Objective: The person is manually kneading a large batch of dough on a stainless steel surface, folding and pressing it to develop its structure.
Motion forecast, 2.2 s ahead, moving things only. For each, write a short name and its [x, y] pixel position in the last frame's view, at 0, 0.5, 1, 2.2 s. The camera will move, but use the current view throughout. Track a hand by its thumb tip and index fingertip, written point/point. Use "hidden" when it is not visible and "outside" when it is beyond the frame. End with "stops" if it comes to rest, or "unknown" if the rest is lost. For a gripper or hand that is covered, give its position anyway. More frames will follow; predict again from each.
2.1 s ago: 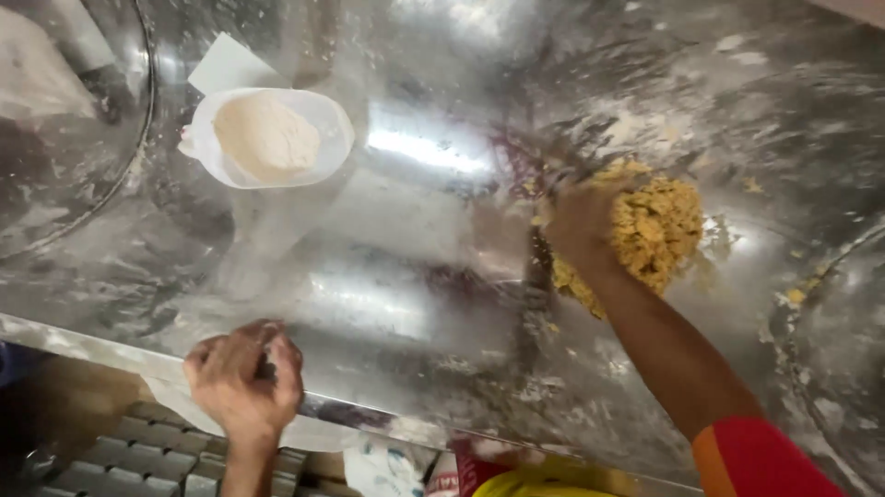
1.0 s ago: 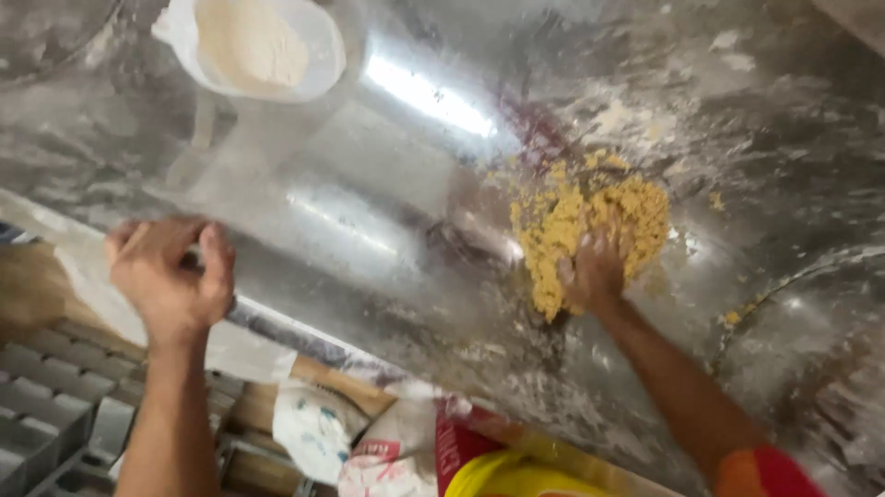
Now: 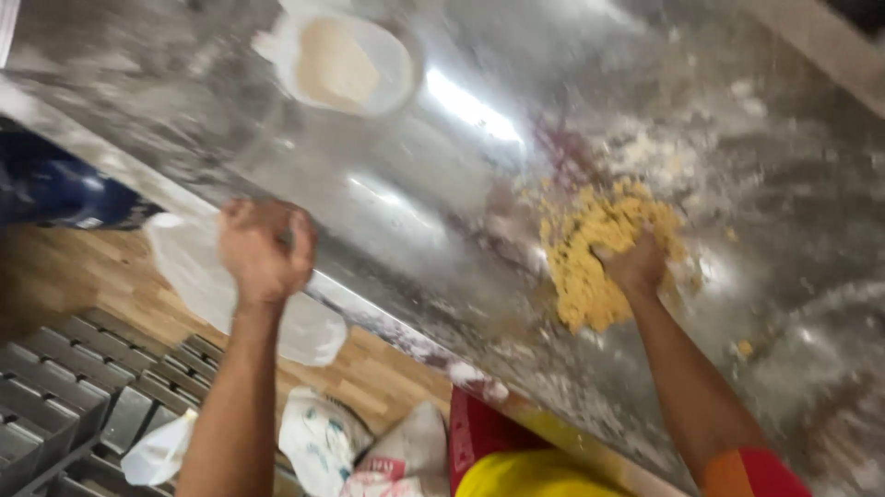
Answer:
yellow crumbly dough: [606, 255] [616, 236] [620, 231] [658, 254]
right hand: [595, 243]/[648, 214] [665, 211]/[682, 186] [568, 226]/[587, 207] [628, 348]/[626, 325]

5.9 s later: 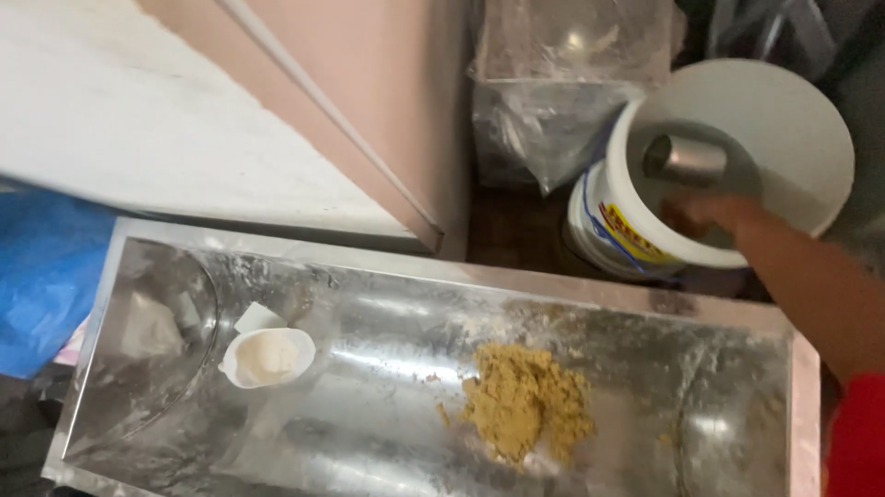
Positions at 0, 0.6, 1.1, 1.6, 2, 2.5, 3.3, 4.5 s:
yellow crumbly dough: [523, 400] [523, 400] [523, 400] [514, 390] [511, 393] [531, 388] [517, 392] [541, 382]
left hand: [315, 472]/[318, 490] outside outside outside outside outside stops
right hand: [667, 210]/[672, 224] [536, 396]/[534, 373] [645, 286]/[628, 288] [501, 427]/[485, 380] [494, 423]/[500, 375] [512, 399]/[502, 375] [484, 404]/[499, 378] [513, 448]/[519, 404]

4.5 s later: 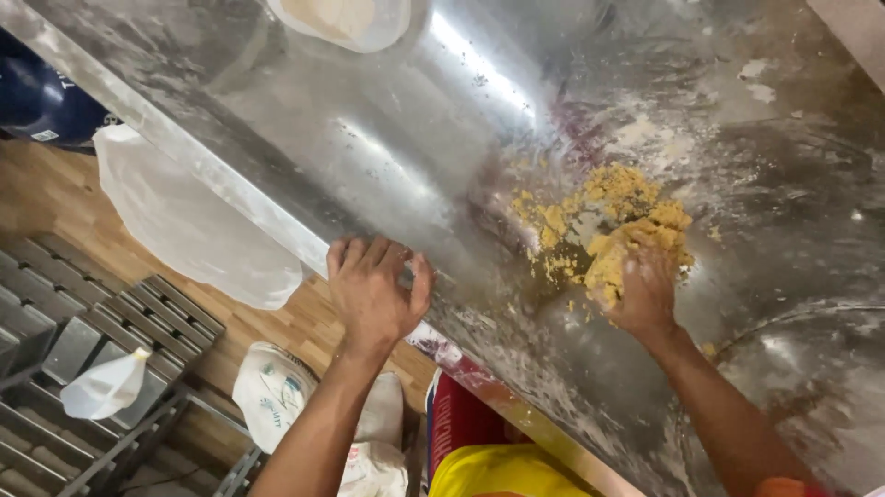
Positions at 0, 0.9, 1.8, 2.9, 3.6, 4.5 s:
yellow crumbly dough: [629, 237] [603, 239] [599, 218] [575, 217] [558, 240] [549, 238]
left hand: [422, 256]/[412, 262] [426, 251]/[419, 260] [427, 257]/[419, 264] [438, 252]/[431, 276] [447, 247]/[438, 262] [443, 255]/[434, 262]
right hand: [586, 286]/[623, 248] [609, 214]/[667, 244] [533, 256]/[561, 235] [570, 231]/[584, 214] [642, 281]/[644, 271] [533, 293]/[555, 299]

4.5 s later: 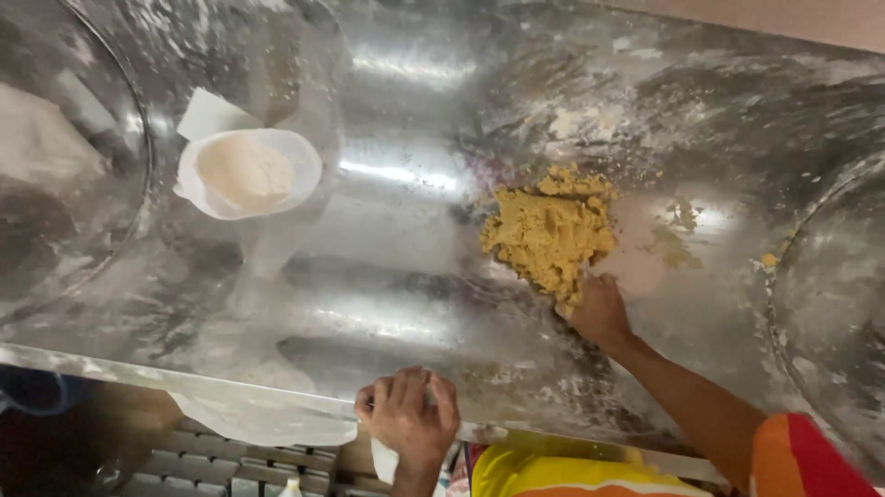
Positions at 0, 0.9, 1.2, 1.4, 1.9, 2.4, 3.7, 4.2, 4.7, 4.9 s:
yellow crumbly dough: [550, 235] [562, 223] [561, 230] [598, 255] [606, 243] [598, 229] [599, 239] [605, 243] [603, 230] [600, 228]
right hand: [557, 304]/[580, 297] [511, 249]/[481, 195] [525, 226]/[507, 221] [609, 291]/[615, 250] [542, 257]/[574, 220] [498, 209]/[516, 167] [626, 259]/[641, 218] [630, 255]/[653, 252] [565, 210]/[619, 206] [562, 188]/[615, 188]

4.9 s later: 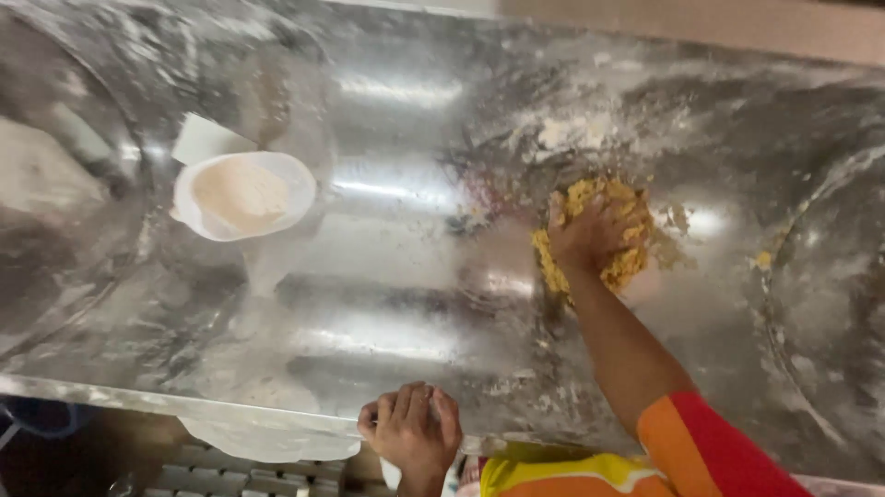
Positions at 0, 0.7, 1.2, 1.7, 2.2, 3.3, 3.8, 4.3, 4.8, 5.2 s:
yellow crumbly dough: [595, 235] [581, 241] [569, 272] [571, 234] [571, 223] [597, 230] [578, 228] [564, 229] [581, 215] [562, 213]
left hand: [435, 389]/[434, 395] [435, 391]/[435, 394] [436, 397]/[433, 399] [434, 393]/[433, 410] [436, 406]/[434, 421] [433, 400]/[430, 412] [439, 399]/[437, 409] [442, 400]/[438, 407] [446, 398]/[446, 410] [451, 404]/[452, 414]
right hand: [555, 197]/[608, 194] [598, 212]/[617, 197] [508, 280]/[534, 241] [523, 271]/[548, 218] [545, 274]/[564, 208] [513, 268]/[520, 242] [635, 189]/[664, 179] [593, 226]/[625, 210] [498, 217]/[534, 177] [587, 273]/[623, 231]

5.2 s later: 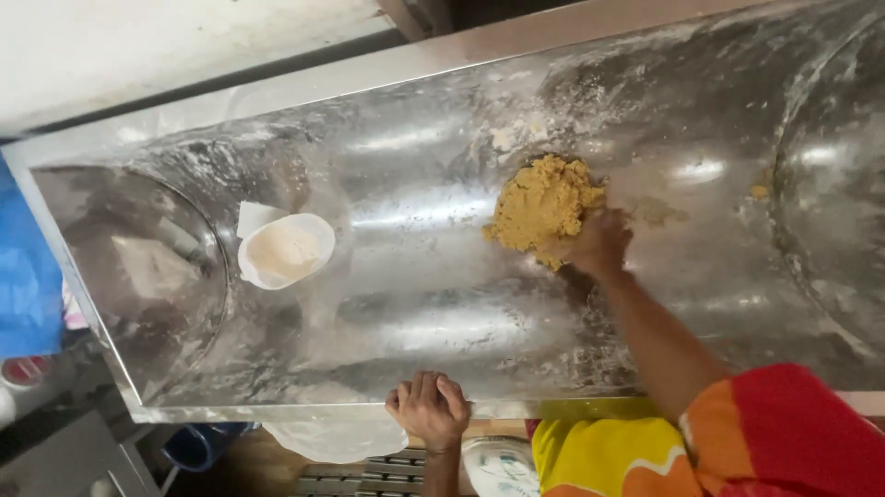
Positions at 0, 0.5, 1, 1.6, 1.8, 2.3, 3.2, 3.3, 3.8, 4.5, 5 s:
yellow crumbly dough: [546, 204] [545, 200] [542, 195] [540, 199] [540, 199] [540, 199] [540, 199] [535, 201] [536, 196] [546, 191] [727, 185]
right hand: [577, 251]/[601, 206] [569, 242]/[593, 218] [506, 221]/[540, 176] [732, 189]/[742, 159] [743, 250]/[745, 220] [655, 238]/[660, 243] [612, 178]/[662, 166] [584, 163]/[629, 143] [524, 209]/[551, 169] [509, 246]/[493, 222] [680, 180]/[709, 158]

